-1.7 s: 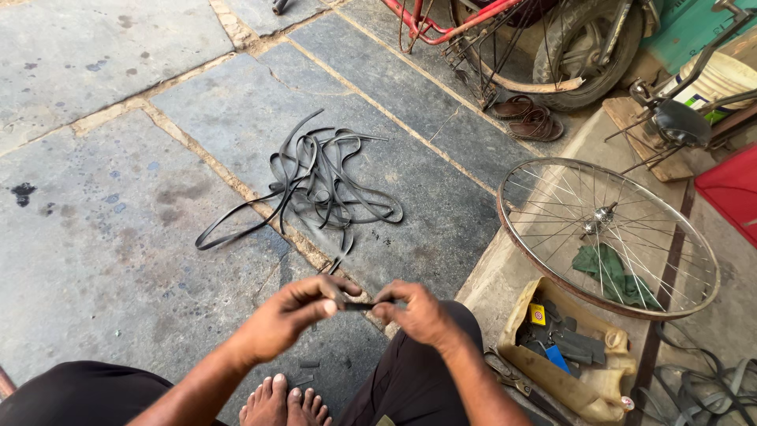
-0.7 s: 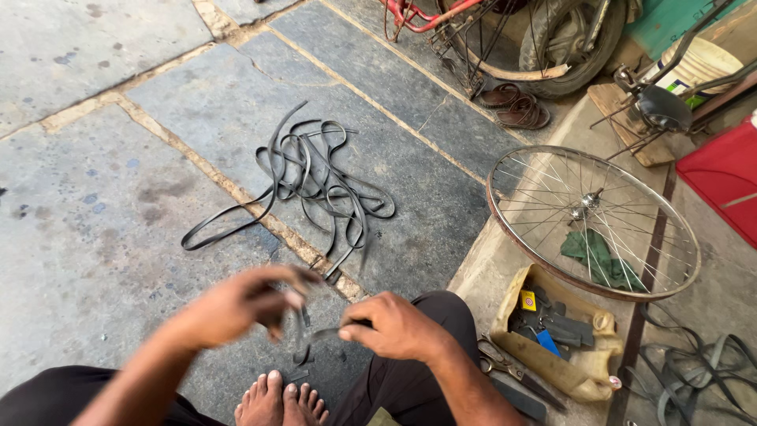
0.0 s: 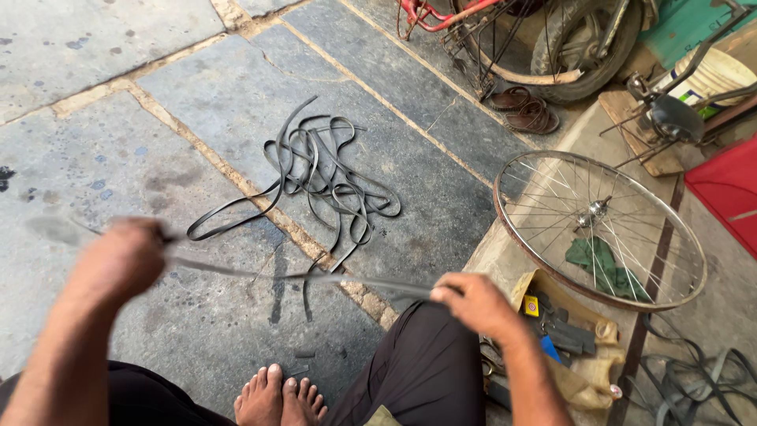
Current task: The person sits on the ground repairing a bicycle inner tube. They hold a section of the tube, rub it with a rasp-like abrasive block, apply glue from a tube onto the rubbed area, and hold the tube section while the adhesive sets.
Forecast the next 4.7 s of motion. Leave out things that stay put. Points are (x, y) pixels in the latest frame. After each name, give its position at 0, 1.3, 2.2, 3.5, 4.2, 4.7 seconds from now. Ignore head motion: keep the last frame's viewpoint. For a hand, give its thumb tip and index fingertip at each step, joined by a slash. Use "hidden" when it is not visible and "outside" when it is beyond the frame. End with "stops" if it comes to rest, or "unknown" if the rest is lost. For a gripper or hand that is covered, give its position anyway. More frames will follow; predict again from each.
long black rubber inner tube strip: (284, 277) (301, 255) (259, 290) stops
left hand: (168, 238)/(167, 239) (235, 243)/(237, 241) (347, 288)/(338, 296) (343, 297)/(340, 298) (342, 298)/(345, 296) (342, 298)/(341, 300)
right hand: (434, 293)/(437, 296) (450, 260)/(446, 255) (366, 279)/(348, 280) (360, 288)/(352, 290) (362, 286)/(354, 289) (367, 284)/(351, 288)

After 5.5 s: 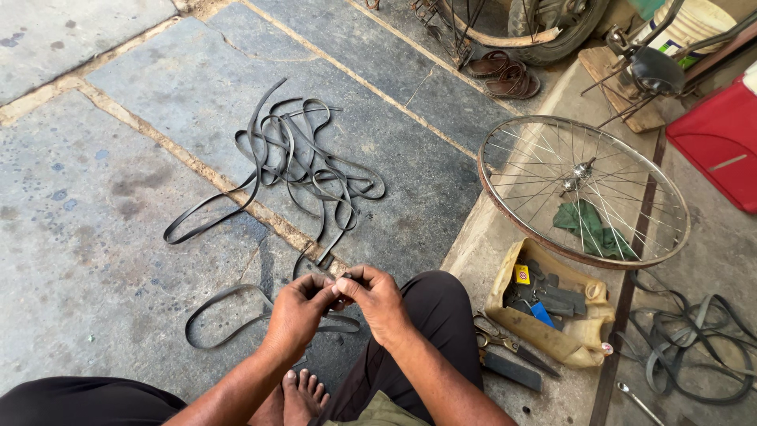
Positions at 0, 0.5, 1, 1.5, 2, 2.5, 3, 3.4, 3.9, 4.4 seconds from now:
long black rubber inner tube strip: (251, 286) (251, 287) (256, 288) (265, 293) (270, 304) (272, 305) (271, 297) stops
gray abrasive block with wooden core: (512, 372) (512, 372) (512, 372) (512, 372) (512, 372) (491, 368) (454, 316) (409, 301) (383, 322) (414, 289)
left hand: (338, 287)/(337, 292) (325, 272)/(348, 271) (349, 299)/(363, 305) (355, 317)/(362, 321) (349, 326)/(359, 328) (341, 311)/(349, 312) (345, 314)/(355, 298) (354, 318)/(366, 300) (350, 301)/(352, 294) (360, 313)/(364, 304)
right hand: (343, 282)/(340, 282) (337, 303)/(339, 296) (353, 289)/(351, 293) (360, 297)/(362, 299) (478, 316)/(475, 306) (504, 385)/(515, 365) (462, 309)/(442, 297) (406, 315)/(397, 290) (370, 322)/(408, 264) (406, 284)/(441, 245)

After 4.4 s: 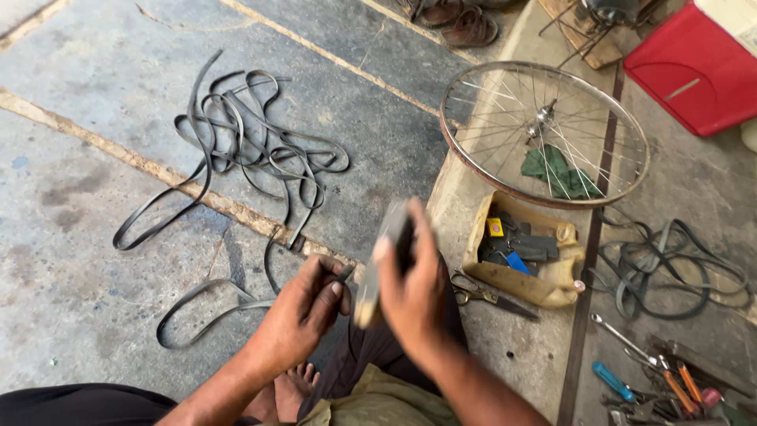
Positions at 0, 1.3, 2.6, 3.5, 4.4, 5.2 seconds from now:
gray abrasive block with wooden core: (383, 260) (388, 251) (388, 260) (375, 289) (389, 268) (372, 276)
left hand: (337, 290)/(341, 281) (340, 300)/(347, 288) (342, 302)/(348, 289) (338, 298)/(345, 287) (327, 292)/(337, 261) (334, 286)/(339, 278)
right hand: (377, 256)/(409, 210) (382, 241)/(412, 204) (385, 244)/(414, 205) (376, 275)/(400, 231) (398, 241)/(411, 202) (353, 272)/(360, 244)

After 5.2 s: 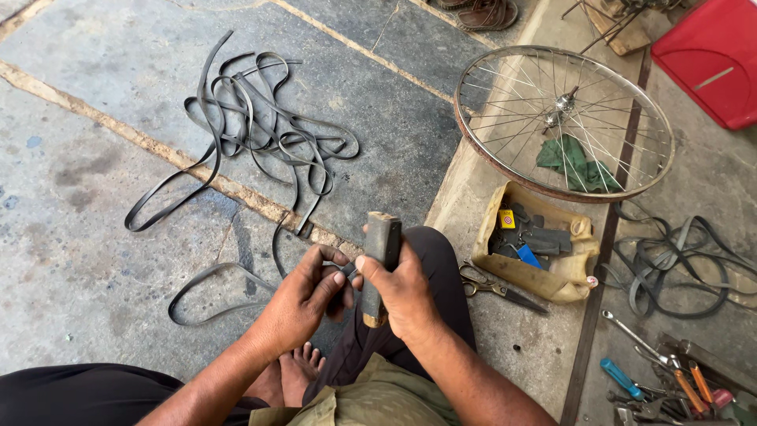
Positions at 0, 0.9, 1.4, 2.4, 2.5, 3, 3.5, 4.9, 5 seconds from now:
gray abrasive block with wooden core: (380, 265) (374, 271) (392, 242) (383, 278) (359, 323) (360, 307) (375, 266) (381, 264) (382, 263)
left hand: (341, 273)/(346, 266) (332, 272)/(339, 263) (349, 286)/(354, 278) (339, 284)/(347, 273) (338, 286)/(348, 276) (338, 291)/(348, 281) (349, 289)/(353, 280) (341, 284)/(346, 276) (337, 281)/(344, 271)
right hand: (360, 260)/(368, 232) (369, 275)/(399, 216) (392, 229)/(422, 196) (387, 255)/(415, 213) (355, 299)/(377, 245) (358, 283)/(380, 237) (374, 249)/(396, 211) (360, 267)/(370, 219) (364, 263)/(377, 219)

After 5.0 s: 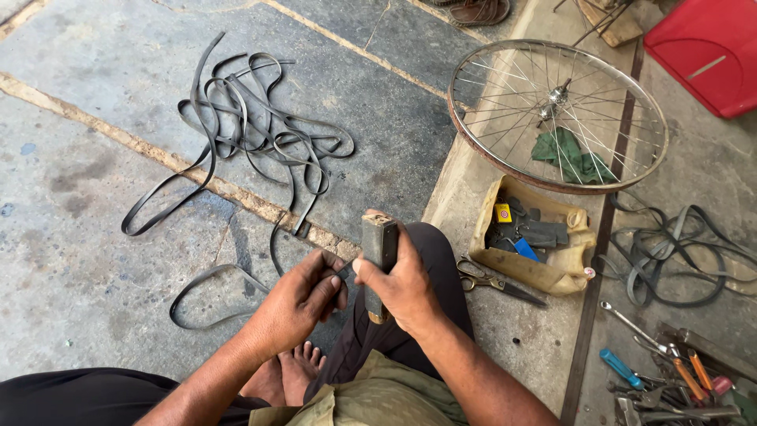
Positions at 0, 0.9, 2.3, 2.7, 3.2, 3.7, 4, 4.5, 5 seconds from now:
gray abrasive block with wooden core: (378, 260) (378, 261) (355, 322) (451, 264) (473, 299) (485, 319) (485, 319) (485, 319) (467, 314)
left hand: (335, 279)/(341, 270) (331, 277)/(337, 268) (333, 285)/(347, 269) (308, 276)/(315, 275) (337, 280)/(344, 270) (338, 289)/(341, 237) (339, 293)/(338, 248) (334, 306)/(332, 313) (327, 309)/(324, 319)
right hand: (361, 261)/(373, 216) (382, 245)/(410, 207) (363, 280)/(381, 233) (446, 252)/(460, 216) (465, 291)/(482, 264) (395, 249)/(412, 215) (342, 290)/(342, 288) (367, 293)/(368, 296) (449, 324)/(480, 307)

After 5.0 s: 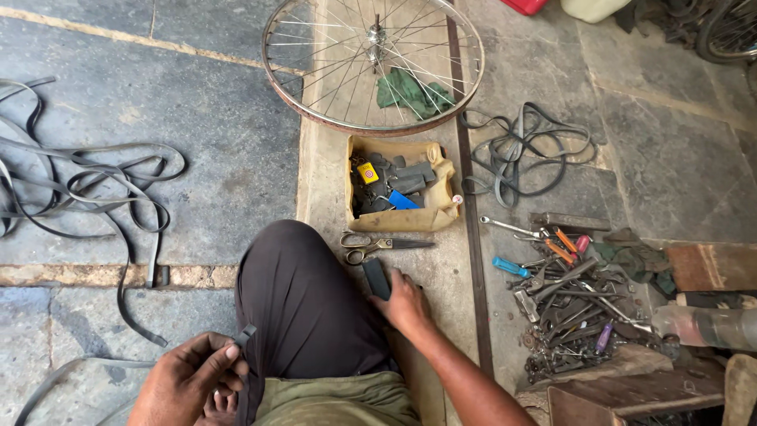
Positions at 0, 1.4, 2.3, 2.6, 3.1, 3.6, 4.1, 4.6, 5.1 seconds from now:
long black rubber inner tube strip: (112, 362) (123, 362) (139, 367) stops
gray abrasive block with wooden core: (377, 280) (310, 299) stops
yellow and red glue tube: (457, 200) (457, 200) (381, 225) (353, 261) (338, 278) (348, 268) (346, 267) (343, 273) (342, 275)
left hand: (232, 345)/(235, 355) (265, 318)/(270, 319) (309, 307)/(307, 302) (314, 304)/(308, 300) (316, 302)/(313, 302) (315, 300)/(316, 303) (317, 294)/(318, 304) stops
right hand: (372, 293)/(393, 264) (479, 192)/(468, 195) (389, 236)/(412, 193) (354, 267)/(354, 256) (338, 281)/(347, 266) (347, 271)/(350, 265) (346, 271)/(350, 260) (344, 274)/(352, 265) (344, 276)/(354, 264)

